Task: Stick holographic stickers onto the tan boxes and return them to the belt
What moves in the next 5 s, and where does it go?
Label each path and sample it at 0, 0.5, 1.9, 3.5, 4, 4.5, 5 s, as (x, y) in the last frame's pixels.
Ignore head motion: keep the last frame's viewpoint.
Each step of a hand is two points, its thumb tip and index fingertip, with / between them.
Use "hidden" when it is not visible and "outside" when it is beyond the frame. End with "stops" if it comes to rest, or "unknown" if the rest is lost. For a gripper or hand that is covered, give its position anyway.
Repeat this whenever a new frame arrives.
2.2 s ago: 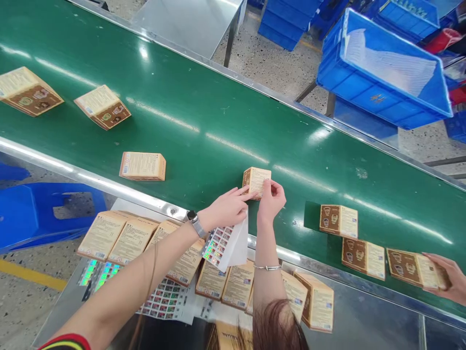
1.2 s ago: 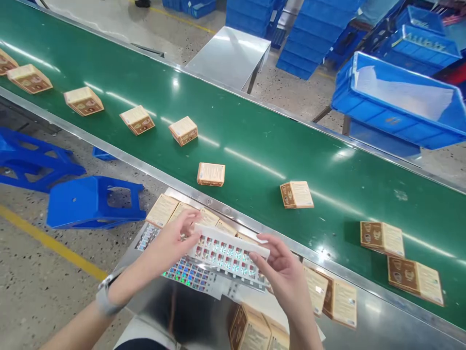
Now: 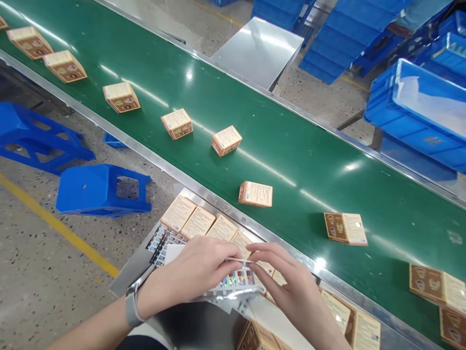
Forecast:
holographic sticker sheet: (233, 280) (210, 280) (230, 261) hidden (238, 255) (243, 262) (253, 264)
tan box: (256, 193) (256, 193) (282, 207) (334, 232) stops
tan box: (226, 141) (226, 141) (226, 141) (292, 176) (283, 194) (293, 202) (304, 209)
left hand: (239, 262)/(233, 272) (229, 251)/(222, 267) (260, 241)/(258, 248) unknown
right hand: (253, 264)/(248, 266) (257, 253)/(249, 252) (290, 210)/(287, 213) (288, 180)/(306, 168) (290, 203)/(285, 204) (295, 209)/(291, 211) (309, 212)/(318, 214)

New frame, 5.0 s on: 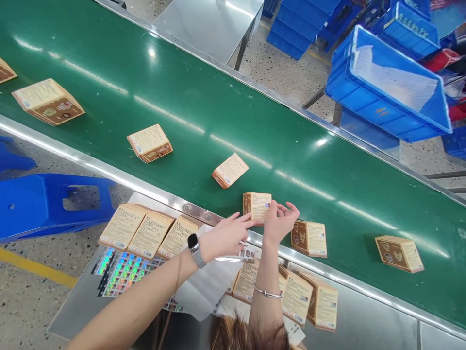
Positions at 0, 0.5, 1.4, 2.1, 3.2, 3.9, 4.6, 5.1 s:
holographic sticker sheet: (218, 267) (204, 249) (202, 255) (204, 265) (212, 245) (210, 281) (205, 267) (211, 269)
tan box: (257, 206) (356, 258) stops
tan box: (230, 170) (223, 185) (235, 197) (253, 203) (341, 252) stops
tan box: (150, 143) (150, 143) (150, 143) (150, 143) (150, 143) (243, 188) (245, 197) (257, 202)
left hand: (240, 245)/(238, 253) (208, 234)/(210, 233) (213, 228)/(210, 244) (232, 234)/(229, 245) (213, 228)/(204, 241) (215, 261)/(208, 266) (221, 238)/(217, 246) (227, 238)/(223, 247)
right hand: (274, 200)/(283, 201) (227, 187)/(231, 172) (232, 235)/(225, 237) (264, 202)/(261, 205) (232, 229)/(229, 237) (245, 188)/(267, 170) (258, 199)/(255, 201) (265, 200)/(271, 205)

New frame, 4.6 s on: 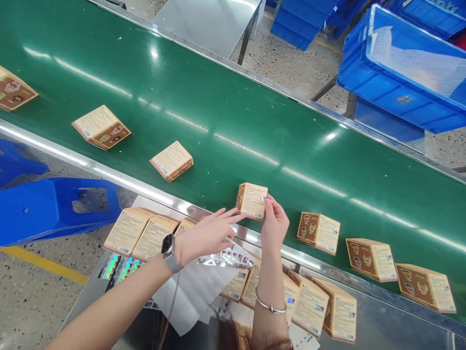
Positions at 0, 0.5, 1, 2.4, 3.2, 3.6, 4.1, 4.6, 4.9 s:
holographic sticker sheet: (211, 272) (217, 274) (211, 260) (201, 276) (198, 268) (195, 265) (200, 254) (203, 260) (197, 261)
tan box: (252, 200) (264, 204) (388, 276) stops
tan box: (172, 161) (172, 161) (172, 161) (224, 191) (237, 199) (248, 204) (317, 248) stops
left hand: (228, 242)/(222, 251) (234, 241)/(229, 251) (218, 238)/(214, 247) (211, 243)/(202, 256) (223, 230)/(218, 244) (209, 231)/(201, 243) (207, 242)/(204, 243) (212, 237)/(205, 251) (214, 236)/(209, 250)
right hand: (266, 199)/(263, 201) (274, 201)/(280, 205) (234, 232)/(232, 225) (229, 190)/(244, 165) (251, 197)/(252, 201) (265, 196)/(274, 195) (226, 240)/(225, 243) (223, 240)/(220, 248) (224, 239)/(218, 241)

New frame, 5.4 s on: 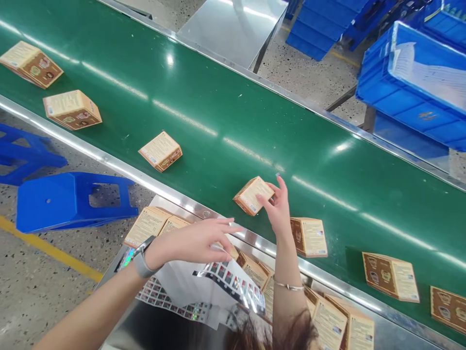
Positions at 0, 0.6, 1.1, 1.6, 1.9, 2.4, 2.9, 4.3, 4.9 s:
holographic sticker sheet: (218, 282) (216, 272) (218, 277) (229, 272) (225, 269) (218, 263) (204, 303) (210, 277) (209, 269)
tan box: (254, 195) (257, 203) (268, 209) (342, 280) stops
tan box: (161, 151) (161, 151) (161, 151) (161, 151) (161, 151) (161, 151) (161, 151) (252, 209) (271, 270)
left hand: (228, 256)/(220, 265) (235, 242)/(225, 255) (244, 246)/(236, 257) (250, 249)/(240, 255) (240, 256)/(229, 260) (231, 243)/(215, 257) (216, 269)/(204, 278) (240, 246)/(226, 253) (206, 244)/(191, 260)
right hand: (258, 194)/(274, 176) (269, 203)/(266, 206) (277, 205)/(284, 208) (253, 253)/(250, 244) (243, 253)/(242, 259) (240, 241)/(233, 242) (237, 188)/(249, 168) (271, 201)/(277, 203) (219, 250)/(213, 241)

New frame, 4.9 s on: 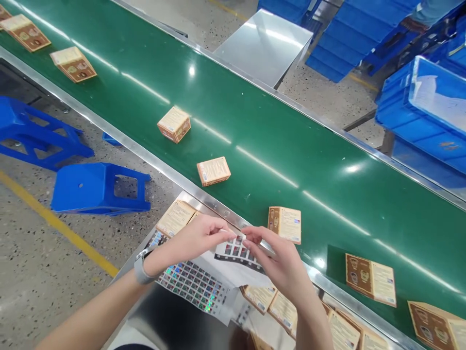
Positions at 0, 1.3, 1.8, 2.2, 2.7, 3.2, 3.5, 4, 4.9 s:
holographic sticker sheet: (237, 257) (203, 250) (209, 255) (216, 260) (219, 244) (211, 243) (215, 237) (216, 255) (224, 264)
tan box: (213, 171) (236, 186) (246, 194) (254, 200) (332, 246) stops
tan box: (174, 124) (174, 124) (174, 124) (174, 124) (174, 124) (174, 124) (174, 124) (236, 191) (258, 205)
left hand: (235, 235)/(221, 247) (224, 218)/(212, 227) (234, 226)/(220, 231) (241, 228)/(230, 236) (229, 212)/(222, 227) (218, 206)/(215, 221) (209, 203)/(205, 216) (227, 217)/(229, 227) (245, 224)/(259, 224)
right hand: (246, 241)/(240, 234) (249, 179)/(248, 183) (253, 185)/(254, 191) (263, 188)/(271, 185) (232, 222)/(230, 214) (227, 217)/(225, 221) (246, 166)/(260, 155) (251, 182)/(255, 175) (266, 197)/(273, 197)

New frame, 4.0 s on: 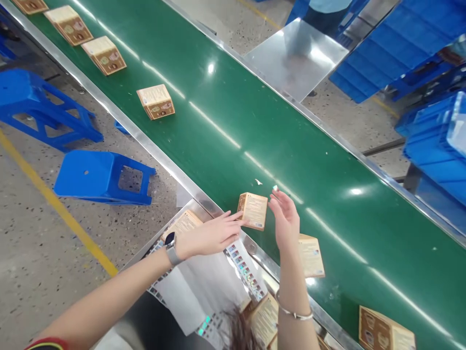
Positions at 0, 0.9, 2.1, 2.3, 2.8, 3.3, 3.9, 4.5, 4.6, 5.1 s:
holographic sticker sheet: (222, 277) (228, 287) hidden hidden hidden hidden outside outside outside outside
tan box: (253, 210) (266, 222) (311, 234) stops
left hand: (239, 237)/(239, 247) (256, 246)/(270, 248) unknown
right hand: (269, 201)/(271, 193) (280, 219)/(287, 219) unknown

